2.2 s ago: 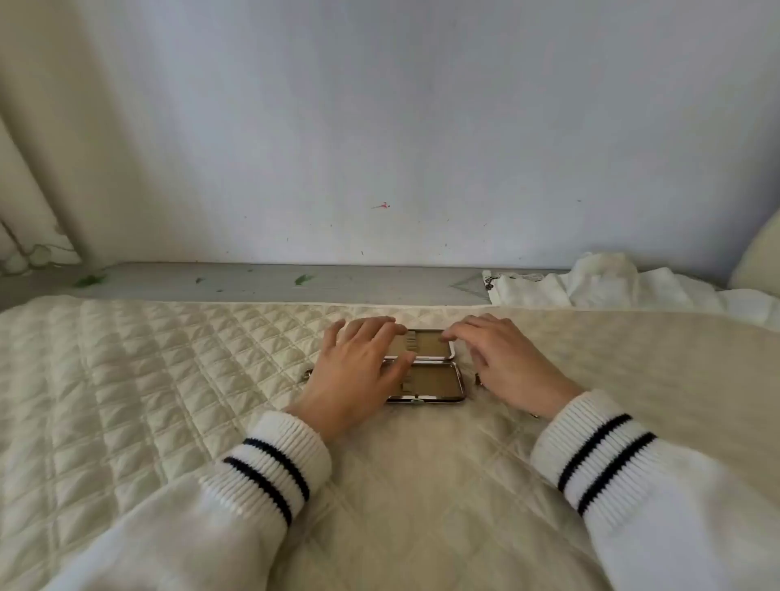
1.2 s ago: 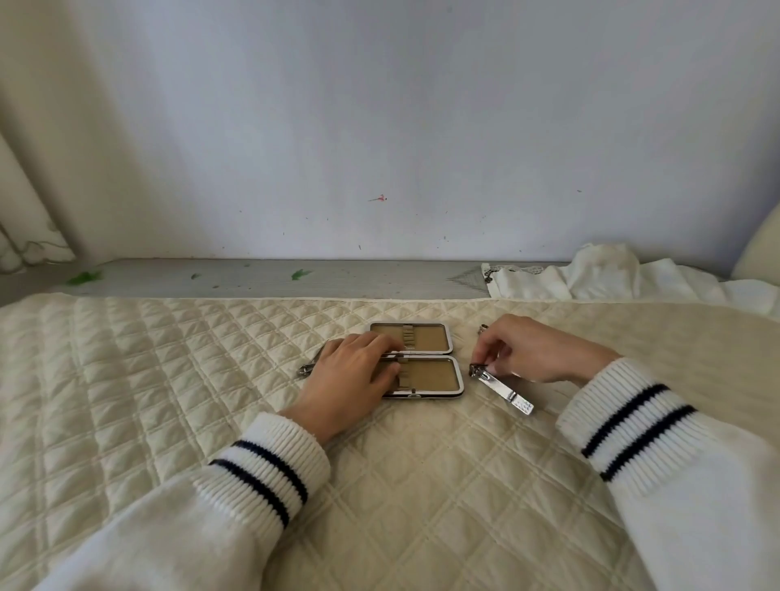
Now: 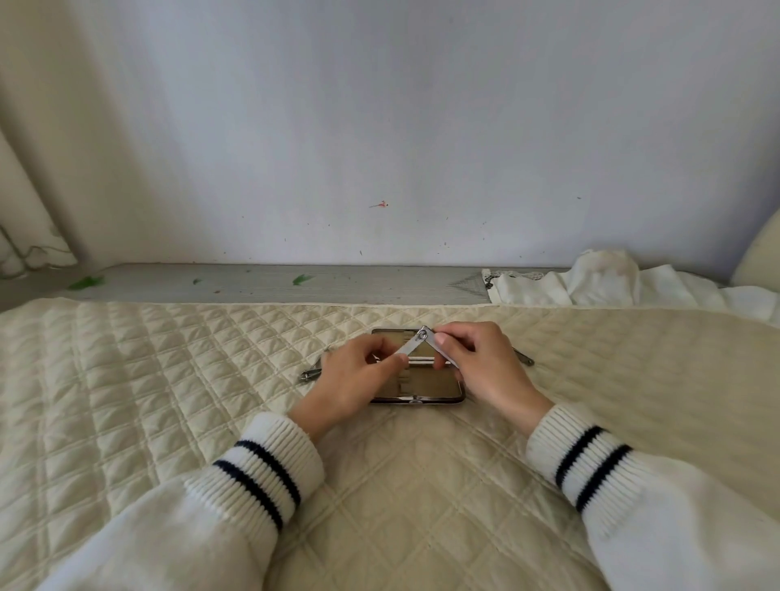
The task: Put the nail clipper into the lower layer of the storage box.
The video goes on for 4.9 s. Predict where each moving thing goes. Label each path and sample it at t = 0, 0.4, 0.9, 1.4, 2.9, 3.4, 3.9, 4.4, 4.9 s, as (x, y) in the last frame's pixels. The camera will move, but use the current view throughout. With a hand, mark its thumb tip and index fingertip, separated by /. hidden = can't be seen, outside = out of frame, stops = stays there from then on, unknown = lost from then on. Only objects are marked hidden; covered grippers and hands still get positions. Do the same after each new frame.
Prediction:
large silver nail clipper with textured lever: (436, 346) (420, 348) (410, 348) (412, 343) (383, 361) (381, 367) stops
left hand: (410, 349)/(404, 366) (392, 331)/(393, 343) (375, 323)/(369, 344) (369, 315)/(368, 334) (361, 365)/(366, 351) (359, 368)/(364, 355) (364, 372)/(369, 360) stops
right hand: (435, 329)/(424, 347) (429, 334)/(442, 371) (421, 336)/(414, 353) (436, 330)/(438, 355) (416, 407)/(414, 339) (430, 398)/(428, 333) (429, 396)/(427, 336) (450, 353)/(447, 331) (458, 352)/(462, 332)

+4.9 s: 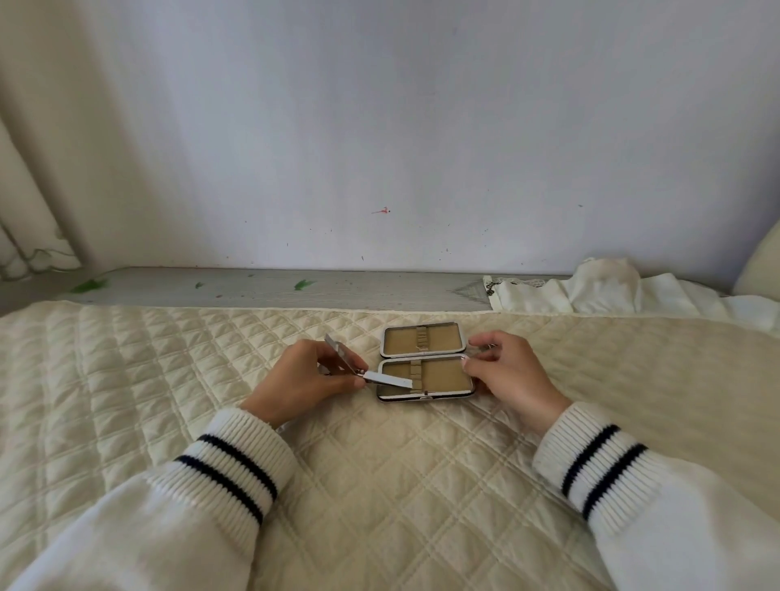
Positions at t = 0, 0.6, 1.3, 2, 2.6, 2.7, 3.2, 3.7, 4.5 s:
large silver nail clipper with textured lever: (383, 379) (387, 369) (396, 371) (401, 377) (405, 378) stops
left hand: (364, 381)/(367, 371) (370, 369)/(372, 361) (377, 372)/(377, 360) (380, 380)/(380, 368) (390, 379)/(386, 367) (389, 379)/(385, 367) (395, 379)/(390, 369) (395, 381)/(391, 371) (366, 340)/(392, 359)

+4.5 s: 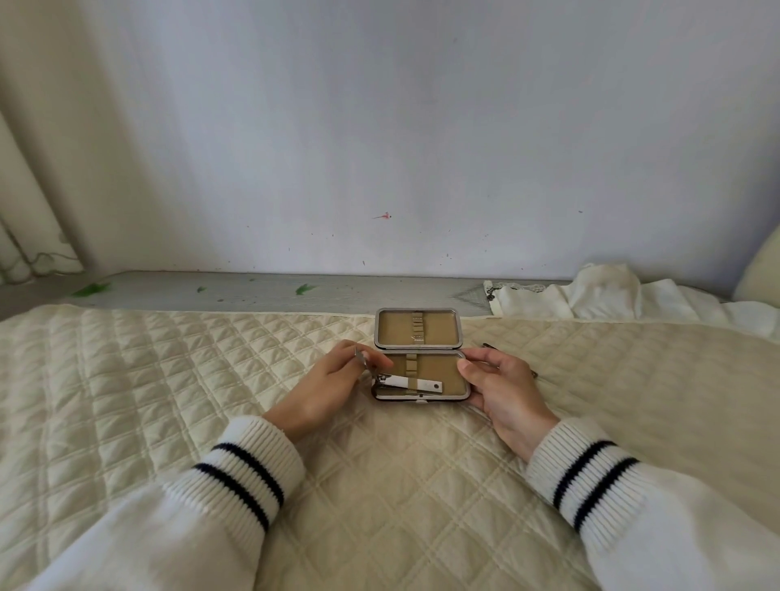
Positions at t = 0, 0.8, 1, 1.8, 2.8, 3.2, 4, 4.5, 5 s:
open metal-rimmed manicure case with tan lining: (419, 352) (418, 353) (418, 353) (423, 342) (415, 337) (416, 339) stops
large silver nail clipper with textured lever: (409, 383) (410, 383) (411, 384) (412, 372) (404, 367) (406, 371) (407, 374) stops
left hand: (367, 345)/(393, 364) (401, 360)/(390, 359) (401, 367)/(393, 363) (387, 371)/(389, 359) (391, 391)/(387, 360) (389, 394)/(387, 367) (394, 398)/(390, 371) stops
right hand: (457, 359)/(451, 347) (454, 357)/(452, 349) (453, 358)/(450, 347) (460, 352)/(457, 340) (449, 371)/(431, 349) (448, 380)/(424, 358) (451, 382)/(430, 366) (453, 380)/(430, 365) (451, 380)/(430, 374)

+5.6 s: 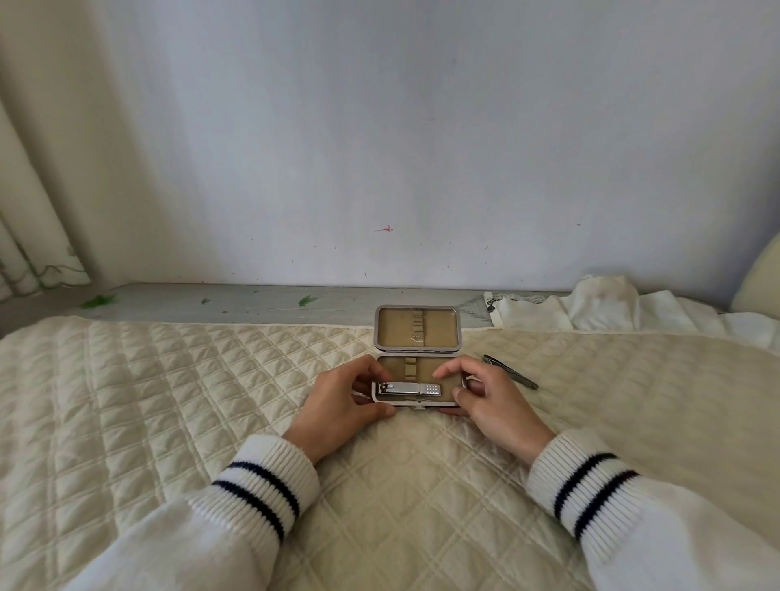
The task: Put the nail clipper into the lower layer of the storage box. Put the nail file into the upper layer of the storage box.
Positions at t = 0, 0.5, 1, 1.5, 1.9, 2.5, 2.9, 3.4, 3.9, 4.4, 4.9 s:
open metal-rimmed manicure case with tan lining: (418, 355) (422, 371) (422, 383) stops
large silver nail clipper with textured lever: (409, 390) (415, 398) (413, 408) stops
silver nail clipper: (511, 372) (511, 372) (511, 372) (511, 372) (505, 372) (498, 373) (497, 357) (445, 357) (428, 372) (430, 372) (419, 368)
left hand: (399, 408)/(393, 385) (405, 412)/(401, 386) (404, 422)/(399, 398) (402, 420)/(397, 395) (387, 382)/(390, 380) (396, 390)/(395, 390) (397, 389)/(395, 391) (396, 367)/(397, 352) (414, 365)/(417, 354) (412, 364)/(418, 361) (406, 359)/(405, 355)
right hand: (452, 388)/(429, 379) (457, 374)/(456, 366) (457, 386)/(454, 381) (459, 379)/(453, 377) (471, 363)/(460, 362) (486, 369)/(488, 352) (493, 364)/(485, 344) (447, 350)/(443, 349) (428, 353)/(427, 368) (428, 361)/(423, 354) (429, 369)/(423, 384)

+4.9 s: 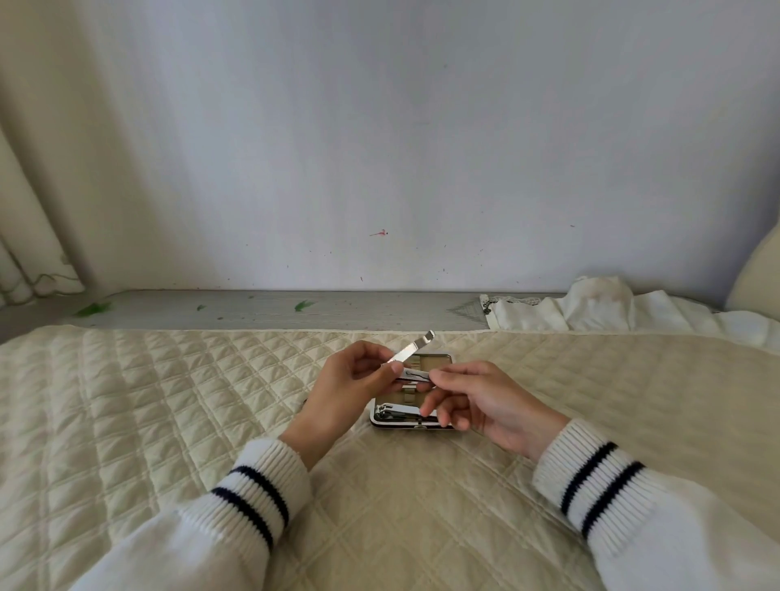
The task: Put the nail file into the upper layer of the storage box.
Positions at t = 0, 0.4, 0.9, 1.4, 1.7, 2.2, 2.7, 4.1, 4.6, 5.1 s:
left hand: (400, 364)/(399, 360) (381, 351)/(374, 361) (386, 355)/(380, 357) (391, 359)/(392, 352) (400, 367)/(409, 360) (405, 364)/(409, 357) (403, 366)/(406, 358) (381, 366)/(386, 358) (389, 374)/(392, 366) (388, 372)/(390, 362)
right hand: (424, 374)/(418, 389) (425, 374)/(416, 390) (436, 368)/(426, 382) (436, 369)/(429, 385) (433, 376)/(421, 388) (433, 368)/(418, 378) (435, 357)/(414, 369) (437, 371)/(430, 367) stops

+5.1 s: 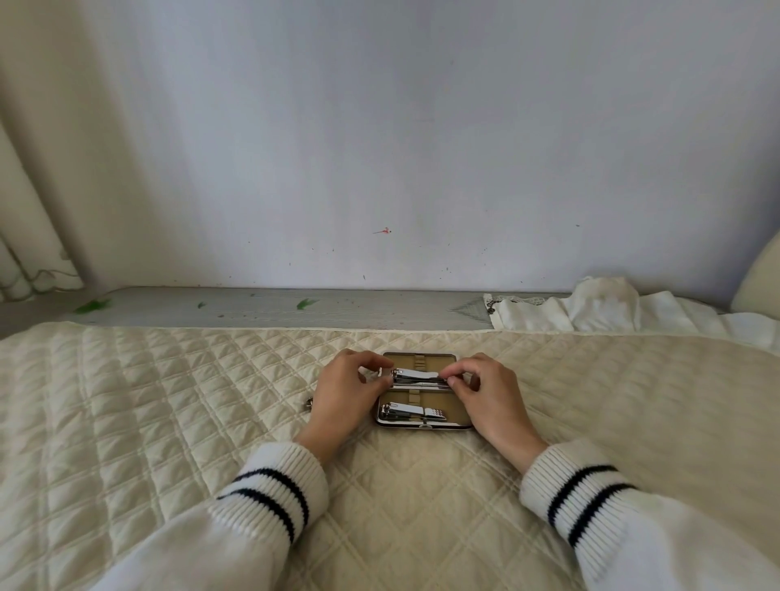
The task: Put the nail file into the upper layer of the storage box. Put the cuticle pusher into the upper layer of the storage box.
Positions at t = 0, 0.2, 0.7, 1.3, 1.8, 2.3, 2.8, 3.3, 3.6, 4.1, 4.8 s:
small silver nail clipper: (311, 403) (311, 403) (311, 403) (311, 403) (327, 394) (335, 379) (378, 361) (426, 369) (434, 367) (427, 364) (436, 357)
left hand: (392, 372)/(394, 362) (392, 369)/(398, 360) (389, 369)/(399, 363) (347, 370)/(356, 365) (346, 395)/(344, 381) (343, 367)/(343, 368) (377, 346)/(382, 351) (412, 361)/(416, 362) (406, 349)/(400, 341) (413, 355)/(414, 365) (409, 361)/(406, 354)
right hand: (448, 373)/(438, 370) (447, 374)/(436, 369) (449, 379)/(432, 370) (441, 380)/(424, 371) (435, 391)/(418, 387) (442, 388)/(421, 386) (434, 377)/(418, 365) (429, 378)/(431, 381) (440, 368)/(440, 376) (437, 371)/(439, 373) (443, 357)/(441, 367)

